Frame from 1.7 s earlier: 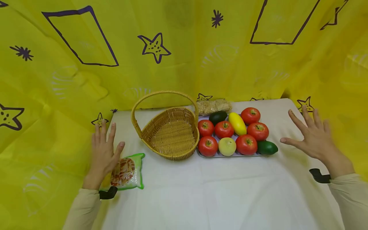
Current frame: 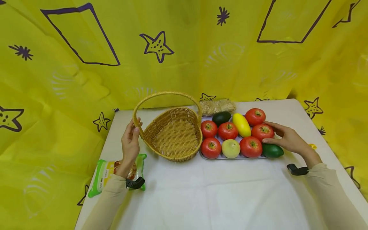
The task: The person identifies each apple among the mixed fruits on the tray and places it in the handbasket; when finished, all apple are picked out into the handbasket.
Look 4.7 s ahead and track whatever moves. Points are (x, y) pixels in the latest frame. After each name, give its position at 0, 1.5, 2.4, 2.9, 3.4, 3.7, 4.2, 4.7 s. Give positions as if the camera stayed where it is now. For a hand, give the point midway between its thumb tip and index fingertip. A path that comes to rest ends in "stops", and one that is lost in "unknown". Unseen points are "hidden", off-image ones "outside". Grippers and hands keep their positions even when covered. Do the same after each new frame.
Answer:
red apple: (263, 133) (265, 125) (242, 121) (227, 125) (211, 128) (201, 129) (189, 127) (178, 125)
right hand: (267, 132) (270, 123) (248, 119) (232, 122) (216, 125) (205, 126) (192, 124) (180, 122)

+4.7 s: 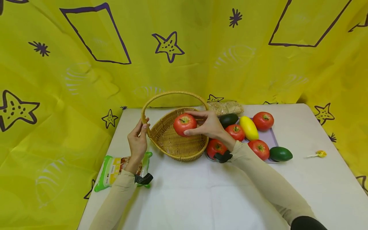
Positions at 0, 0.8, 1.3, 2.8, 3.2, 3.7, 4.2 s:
red apple: (185, 125) (172, 121) (171, 121) (171, 127) stops
right hand: (188, 122) (175, 118) (173, 119) (172, 126) (173, 126) (171, 125) (173, 123)

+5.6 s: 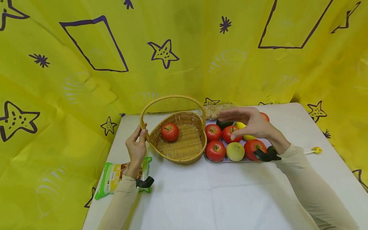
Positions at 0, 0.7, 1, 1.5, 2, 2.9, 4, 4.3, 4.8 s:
red apple: (264, 118) (264, 118) (264, 118) (264, 118) (258, 120) (259, 120) (256, 114) (251, 116) (242, 121)
right hand: (229, 126) (264, 113) (268, 114) (265, 116) (262, 118) (262, 117) (262, 111) (258, 114) (250, 119)

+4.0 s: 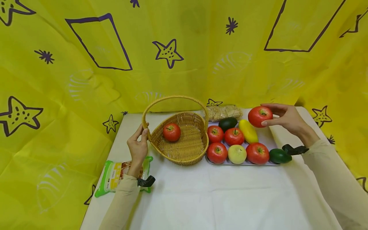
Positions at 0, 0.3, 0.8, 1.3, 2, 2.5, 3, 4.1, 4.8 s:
red apple: (260, 117) (256, 119) (247, 125) (236, 132) (219, 137) (205, 137) (190, 135) (183, 128) (185, 125)
right hand: (266, 114) (262, 117) (253, 122) (242, 128) (224, 135) (211, 135) (194, 133) (185, 125) (186, 123)

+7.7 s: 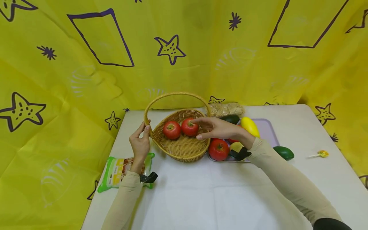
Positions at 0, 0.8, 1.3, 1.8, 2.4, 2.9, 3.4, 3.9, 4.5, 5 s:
red apple: (259, 150) (259, 150) (259, 150) (259, 150) (260, 150) (260, 146) (261, 138) (253, 135) (236, 134) (219, 134)
right hand: (197, 129) (249, 138) (259, 149) (260, 151) (260, 152) (263, 147) (264, 137) (256, 134) (239, 134) (222, 133)

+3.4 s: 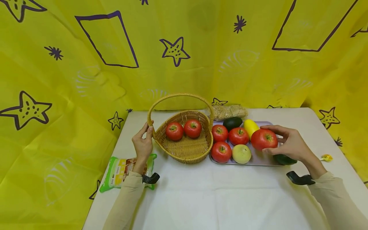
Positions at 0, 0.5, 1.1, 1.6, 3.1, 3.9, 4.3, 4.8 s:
red apple: (264, 141) (256, 137) (239, 136) (222, 136) (188, 141) (183, 143) (182, 145) (182, 146)
right hand: (267, 140) (259, 136) (242, 136) (225, 135) (188, 142) (183, 143) (182, 145) (182, 146)

